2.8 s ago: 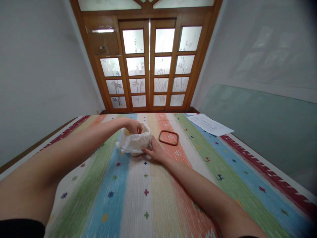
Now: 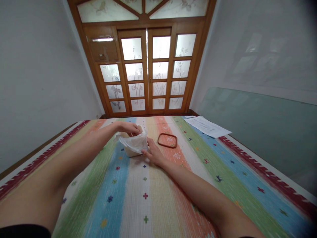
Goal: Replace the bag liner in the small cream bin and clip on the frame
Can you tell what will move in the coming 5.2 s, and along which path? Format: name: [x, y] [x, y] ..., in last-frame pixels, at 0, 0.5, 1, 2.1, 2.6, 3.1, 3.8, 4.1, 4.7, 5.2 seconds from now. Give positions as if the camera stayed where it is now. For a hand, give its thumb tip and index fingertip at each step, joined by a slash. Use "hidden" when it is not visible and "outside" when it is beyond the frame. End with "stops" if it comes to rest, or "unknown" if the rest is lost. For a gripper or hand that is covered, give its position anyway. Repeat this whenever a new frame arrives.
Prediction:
small cream bin: [134, 145] [135, 144] [135, 144] [135, 144] [136, 144] [136, 146] [136, 149] [135, 149] [135, 151] [130, 151]
white plastic bag liner: [133, 139] [135, 141] [135, 140] hidden hidden [136, 145] [135, 147] [135, 147] [134, 149] [129, 150]
left hand: [140, 137]/[140, 139] [142, 143]/[144, 144] [142, 141]/[142, 143] unknown
right hand: [142, 152]/[143, 139] [143, 151]/[143, 138] [143, 152]/[143, 138] [143, 151]/[144, 137] [143, 151]/[144, 136] [151, 143]/[149, 137] [141, 130]/[142, 131] [145, 129]/[146, 131] [145, 133]/[147, 135] [146, 128]/[146, 131]

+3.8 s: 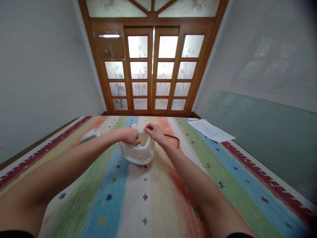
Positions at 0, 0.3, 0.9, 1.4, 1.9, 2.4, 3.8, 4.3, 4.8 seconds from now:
small cream bin: [138, 148] [137, 149] [137, 150] [132, 150] [132, 149] [132, 149] hidden [137, 150] [141, 154]
white plastic bag liner: [137, 146] [137, 147] [136, 148] [131, 148] [130, 148] [131, 147] [134, 143] [135, 147] [140, 153]
right hand: [145, 129]/[145, 131] [148, 129]/[149, 130] [148, 133]/[151, 134] [150, 128]/[149, 131] [147, 134]/[146, 136] [148, 130]/[149, 132] [146, 129]/[145, 128] [150, 128]/[149, 128] [148, 132]/[150, 135]

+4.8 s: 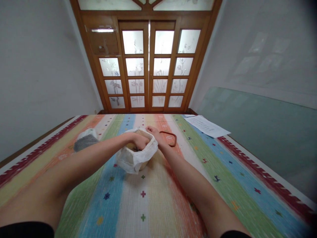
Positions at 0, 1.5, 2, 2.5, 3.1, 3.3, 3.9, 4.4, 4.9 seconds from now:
white plastic bag liner: [137, 151] [143, 150] [141, 148] [141, 147] [144, 149] [142, 149] [134, 147] [132, 154] [135, 152]
left hand: [144, 152]/[147, 153] [151, 154]/[152, 150] [144, 158]/[151, 155] [145, 151]/[148, 151] [148, 146]/[140, 146] [145, 149]/[141, 146] [136, 154]/[142, 156] [142, 145]/[139, 148] [147, 146]/[144, 147]

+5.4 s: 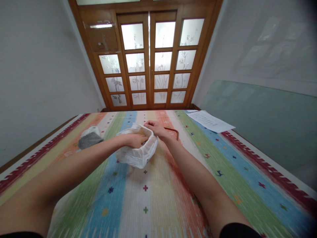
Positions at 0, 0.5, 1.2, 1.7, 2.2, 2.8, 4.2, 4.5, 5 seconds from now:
small cream bin: [138, 148] [139, 147] [137, 148] [136, 146] [135, 148] [137, 141] [139, 138] [139, 137] [137, 139]
white plastic bag liner: [137, 147] [138, 146] [136, 146] [135, 146] [133, 148] [136, 138] [138, 132] [139, 131] [137, 133]
left hand: [146, 149]/[150, 144] [146, 146]/[148, 146] [144, 141]/[146, 143] [139, 127]/[142, 123] [131, 133]/[135, 124] [137, 150]/[123, 125] [125, 129]/[129, 124] [126, 129]/[129, 130] [124, 126]/[126, 125]
right hand: [145, 126]/[146, 128] [144, 128]/[145, 128] [144, 128]/[145, 128] [147, 125]/[146, 126] [139, 136]/[137, 127] [139, 151]/[148, 125] [140, 142]/[147, 119] [141, 142]/[149, 121] [141, 144]/[146, 122]

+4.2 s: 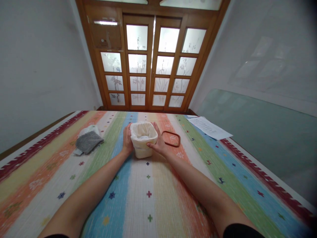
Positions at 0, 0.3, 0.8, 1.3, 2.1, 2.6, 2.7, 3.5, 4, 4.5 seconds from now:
small cream bin: [144, 141] [144, 140] [142, 142] [139, 138] [145, 139] [143, 139] [143, 139] [137, 145] [140, 144] [140, 146]
white plastic bag liner: [144, 134] [144, 134] [142, 135] [139, 132] [146, 132] [143, 133] [143, 134] [135, 146] [137, 142] [137, 141]
left hand: [130, 130]/[133, 125] [130, 130]/[133, 132] [128, 127]/[130, 126] [124, 129]/[130, 127] [138, 138]/[133, 126] [130, 134]/[132, 122] [126, 128]/[134, 122] [131, 131]/[140, 126] [134, 127]/[136, 129] [146, 137]/[143, 137]
right hand: [146, 145]/[153, 122] [147, 145]/[154, 123] [147, 147]/[152, 124] [148, 138]/[153, 124] [147, 140]/[159, 123] [146, 143]/[157, 122] [146, 145]/[156, 122] [142, 159]/[142, 134] [143, 151]/[146, 133] [141, 150]/[146, 134]

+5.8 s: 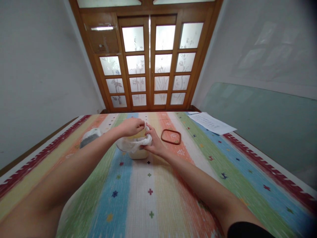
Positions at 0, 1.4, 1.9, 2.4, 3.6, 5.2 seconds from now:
left hand: [144, 130]/[144, 130] [132, 146]/[126, 128] [130, 145]/[124, 127] [130, 143]/[127, 128] [131, 147]/[124, 133] [153, 151]/[142, 153]
right hand: [140, 149]/[145, 135] [131, 140]/[129, 143] [132, 151]/[130, 150] [135, 150]/[134, 150] [132, 138]/[131, 141] [147, 151]/[148, 139]

